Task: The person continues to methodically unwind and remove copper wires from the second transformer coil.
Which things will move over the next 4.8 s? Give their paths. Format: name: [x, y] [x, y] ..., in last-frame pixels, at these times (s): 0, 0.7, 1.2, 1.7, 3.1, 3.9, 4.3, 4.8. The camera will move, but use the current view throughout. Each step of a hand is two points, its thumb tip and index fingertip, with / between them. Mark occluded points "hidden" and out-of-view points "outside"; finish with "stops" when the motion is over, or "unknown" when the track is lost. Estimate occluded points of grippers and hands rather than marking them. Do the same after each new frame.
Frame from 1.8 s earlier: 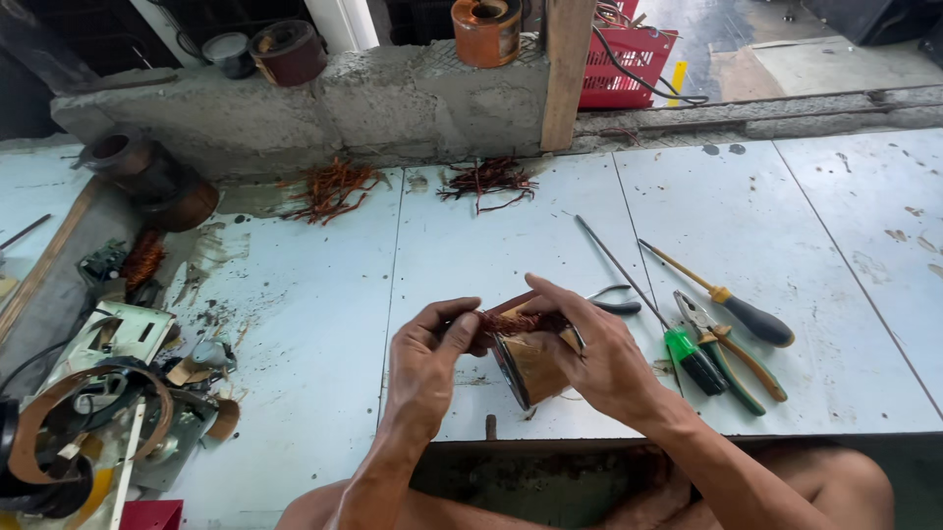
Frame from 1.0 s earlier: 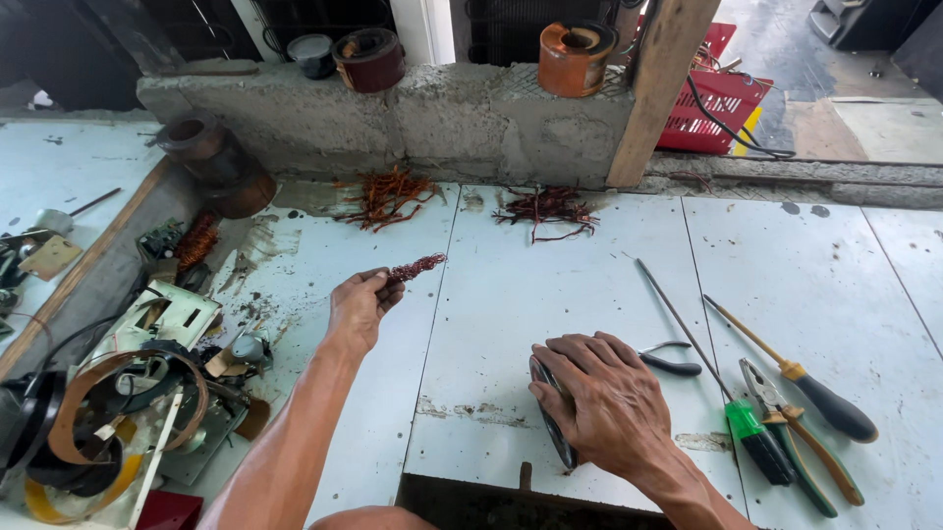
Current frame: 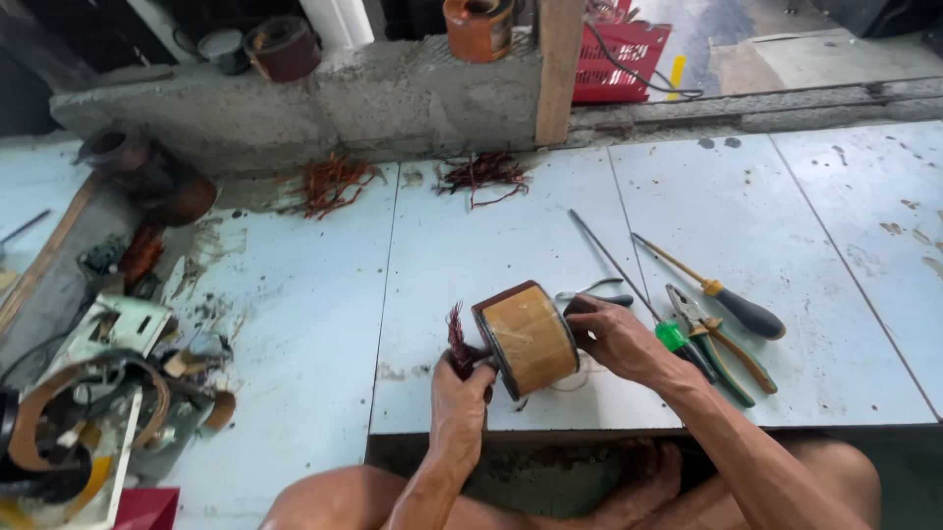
tan paper-wrapped transformer coil: [526, 340] [518, 344] [518, 344] [518, 344] [529, 331] [533, 332] [509, 351] [521, 348]
wound bundle of copper wire: [458, 344] [422, 325] [398, 326] [448, 282] [391, 331] [415, 326] [452, 317] [438, 311]
left hand: [497, 360]/[490, 347] [457, 331]/[445, 343] [432, 332]/[422, 335] [449, 304]/[448, 264] [390, 326]/[379, 352] [421, 321]/[404, 320] [444, 309]/[435, 326] [399, 309]/[419, 308]
right hand: [563, 334]/[551, 333] [553, 353]/[543, 334] [476, 376]/[475, 363] [491, 327]/[490, 313] [412, 324]/[417, 317] [450, 329]/[442, 305] [479, 325]/[470, 264] [460, 316]/[478, 305]

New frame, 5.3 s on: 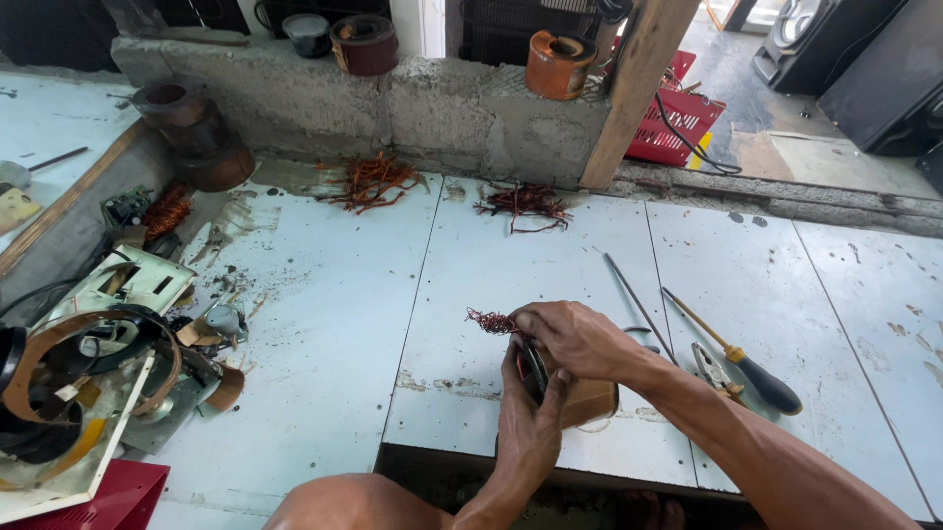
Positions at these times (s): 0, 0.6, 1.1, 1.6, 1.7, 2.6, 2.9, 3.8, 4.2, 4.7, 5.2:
tan paper-wrapped transformer coil: [569, 384] [562, 370] [564, 371] [568, 371] [567, 371] [567, 370] [565, 374] [560, 372] [564, 373] [563, 372] [563, 364]
wound bundle of copper wire: [495, 321] [725, 275] [697, 402] [661, 314] [651, 328] [606, 333] [595, 337] [513, 381] [515, 380] [500, 367] [461, 349]
left hand: [564, 367]/[517, 333] [556, 360]/[521, 338] [556, 358]/[520, 333] [561, 357]/[529, 330] [558, 358]/[524, 330] [557, 362]/[518, 327] [542, 357]/[523, 333] [508, 367]/[512, 353] [535, 374]/[521, 362] [494, 348]/[484, 349] [472, 316]/[479, 336]
right hand: [517, 317]/[538, 345] [721, 296]/[721, 288] [731, 388]/[685, 402] [680, 328]/[668, 310] [674, 342]/[654, 326] [610, 341]/[615, 339] [609, 342]/[587, 334] [579, 369]/[562, 370] [584, 360]/[575, 357] [620, 339]/[603, 321] [501, 350]/[487, 341]

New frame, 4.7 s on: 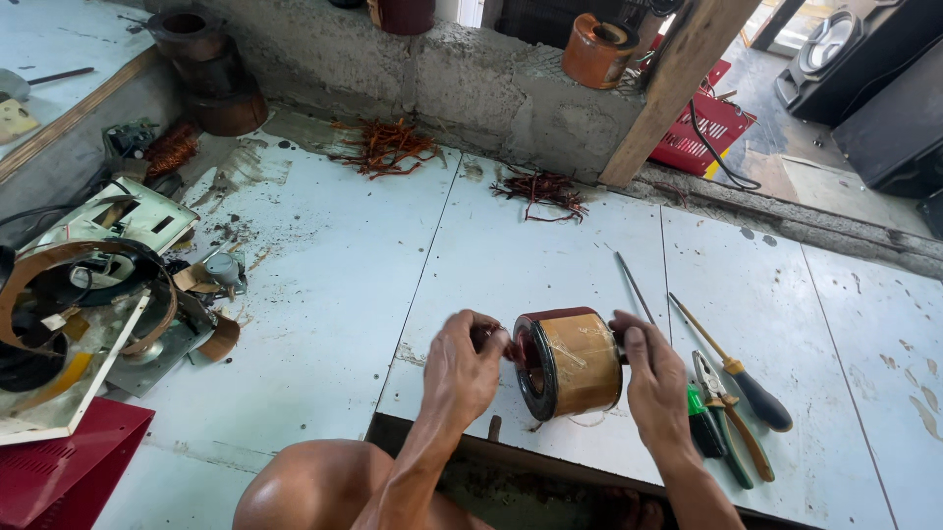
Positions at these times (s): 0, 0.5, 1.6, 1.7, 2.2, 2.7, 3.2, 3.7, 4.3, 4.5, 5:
tan paper-wrapped transformer coil: [569, 362] [576, 353] [596, 351] [589, 352] [590, 358] [574, 372] [574, 372] [574, 372] [570, 356] stops
wound bundle of copper wire: [508, 349] [476, 325] [516, 298] [528, 295] [536, 298] [545, 300] [520, 324] [505, 336] [683, 313] [674, 413] [662, 319]
left hand: [505, 330]/[493, 329] [493, 293]/[495, 315] [501, 325]/[511, 296] [494, 337]/[524, 309] [542, 324]/[574, 280] [513, 314]/[546, 283] [520, 338]/[517, 324] [532, 372]/[458, 297] [562, 360]/[514, 315] [561, 358]/[513, 312] [562, 359]/[522, 314]
right hand: [633, 335]/[616, 316] [516, 331]/[502, 321] [524, 329]/[522, 315] [534, 337]/[526, 317] [542, 333]/[549, 297] [541, 318]/[540, 280] [541, 327]/[528, 304] [525, 337]/[529, 324] [711, 337]/[696, 299] [685, 415]/[673, 407] [668, 340]/[671, 314]

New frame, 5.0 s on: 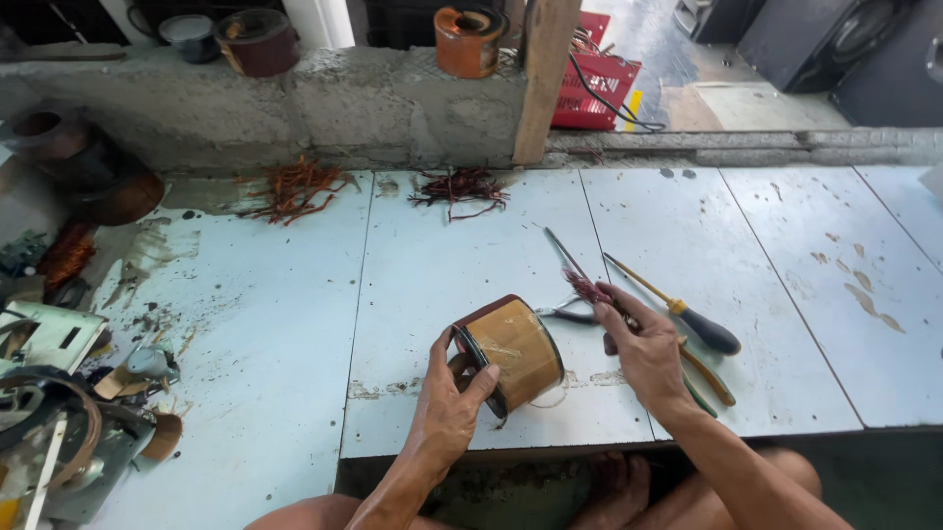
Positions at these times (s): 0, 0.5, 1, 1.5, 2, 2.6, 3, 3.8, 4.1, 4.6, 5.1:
tan paper-wrapped transformer coil: [508, 353] [511, 354] [508, 352] [510, 355] [509, 356] [497, 362] [510, 354] [523, 344] [515, 342] [526, 347] [510, 369]
wound bundle of copper wire: [589, 290] [576, 355] [573, 349] [518, 363] [462, 378] [430, 398] [452, 389] [398, 313] [430, 402] [430, 320] [420, 336]
left hand: [496, 362]/[455, 325] [494, 359]/[469, 329] [467, 349]/[449, 340] [470, 360]/[443, 329] [488, 376]/[479, 356] [414, 378]/[418, 392] [428, 337]/[437, 358] [384, 337]/[392, 317] [437, 406]/[443, 404] [416, 326]/[421, 330] [439, 332]/[421, 309]
right hand: [598, 310]/[599, 282] [593, 328]/[577, 354] [584, 342]/[567, 344] [550, 339]/[530, 329] [529, 349]/[512, 341] [482, 355]/[459, 321] [437, 329]/[437, 335] [445, 334]/[426, 332] [442, 349]/[440, 353] [467, 330]/[465, 289] [449, 331]/[445, 316]

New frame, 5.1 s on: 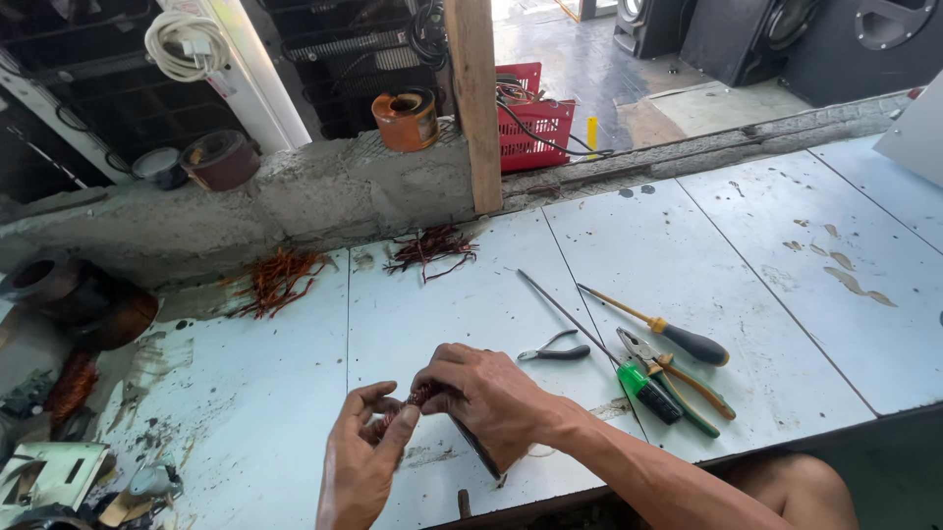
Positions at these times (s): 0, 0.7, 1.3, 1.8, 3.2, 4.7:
tan paper-wrapped transformer coil: [489, 430] [490, 419] [490, 419] [490, 419] [487, 411] [508, 404]
wound bundle of copper wire: [395, 414] [389, 380] [422, 352] [441, 359] [563, 342] [447, 423]
left hand: [413, 407]/[396, 384] [405, 395]/[382, 366] [414, 376]/[407, 355] [441, 379]/[440, 360] [472, 403]/[431, 379] [450, 414]/[449, 407]
right hand: [420, 404]/[416, 389] [409, 361]/[413, 362] [429, 367]/[414, 319] [450, 365]/[446, 337] [564, 365]/[554, 362] [529, 382]/[518, 373]

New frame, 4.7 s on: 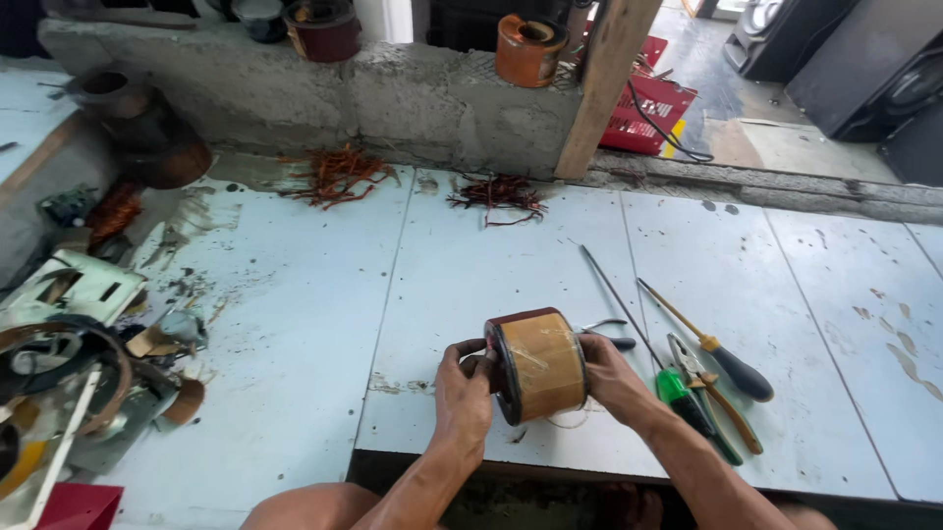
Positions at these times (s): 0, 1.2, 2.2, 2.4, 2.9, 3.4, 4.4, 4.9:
tan paper-wrapped transformer coil: [538, 364] [526, 360] [535, 359] [542, 357] [549, 356] [558, 357] [536, 373] [539, 367]
wound bundle of copper wire: [483, 361] [453, 394] [442, 367] [455, 327] [463, 320] [471, 313] [480, 323] [474, 289]
left hand: [491, 353]/[488, 346] [465, 334]/[441, 301] [421, 382]/[415, 382] [437, 343]/[451, 341] [422, 357]/[438, 333] [467, 332]/[434, 273] [472, 331]/[463, 326] [474, 304]/[459, 303]
right hand: [564, 350]/[554, 338] [467, 387]/[459, 322] [482, 322]/[473, 322] [482, 322]/[469, 326] [479, 339]/[487, 314] [479, 322]/[487, 297] [506, 330]/[491, 275] [518, 307]/[513, 255]

